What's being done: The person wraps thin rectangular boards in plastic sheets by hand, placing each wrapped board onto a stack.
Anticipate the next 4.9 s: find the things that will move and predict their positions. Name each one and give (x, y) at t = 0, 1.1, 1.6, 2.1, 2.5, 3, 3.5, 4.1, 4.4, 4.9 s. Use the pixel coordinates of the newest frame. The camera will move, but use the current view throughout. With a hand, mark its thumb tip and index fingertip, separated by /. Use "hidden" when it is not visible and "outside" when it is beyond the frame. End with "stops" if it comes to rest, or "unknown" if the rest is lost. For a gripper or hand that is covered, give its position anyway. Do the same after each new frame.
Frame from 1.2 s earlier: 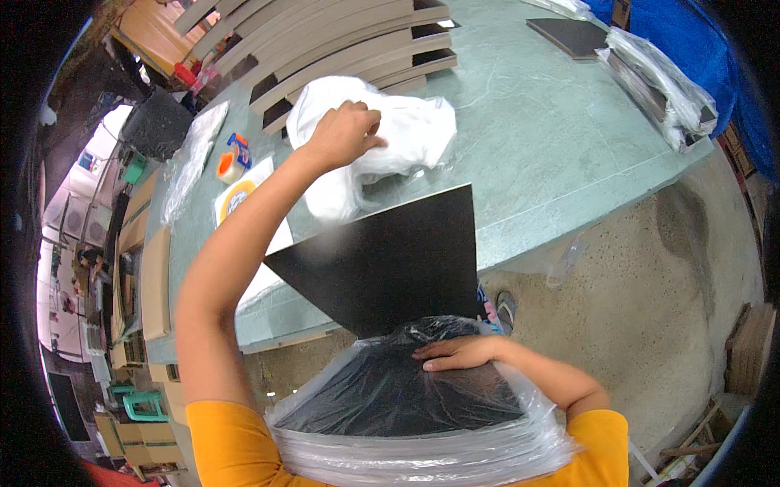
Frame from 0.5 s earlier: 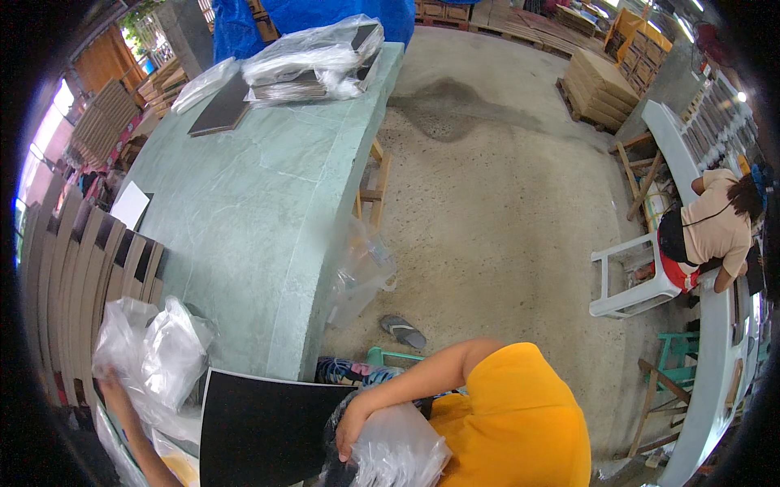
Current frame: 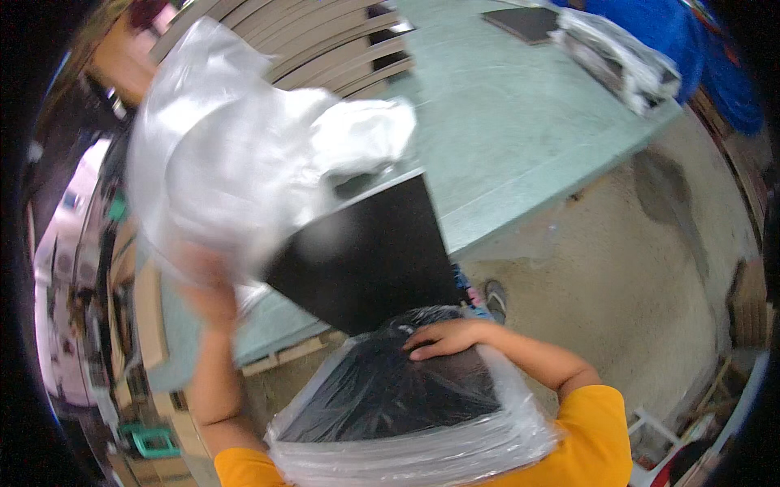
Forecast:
clear plastic bag: (219, 158) (343, 312) (330, 298) (375, 305) (329, 334) (315, 328) (352, 349) (368, 309) (326, 321) (326, 279)
left hand: (225, 262)/(207, 242) (268, 304)/(303, 301) (371, 333)/(361, 336) (240, 358)/(246, 363) (381, 308)/(378, 307) (369, 335)/(362, 329) (289, 336)/(302, 315) (357, 402)/(360, 392) (332, 372)/(326, 369) (254, 309)/(251, 267)
right hand: (416, 360)/(407, 350) (382, 281)/(382, 278) (378, 306)/(385, 308) (467, 262)/(469, 265) (384, 276)/(389, 286) (352, 292)/(353, 273) (338, 354)/(350, 350) (426, 258)/(416, 235) (417, 224)/(404, 208) (451, 212)/(398, 180)

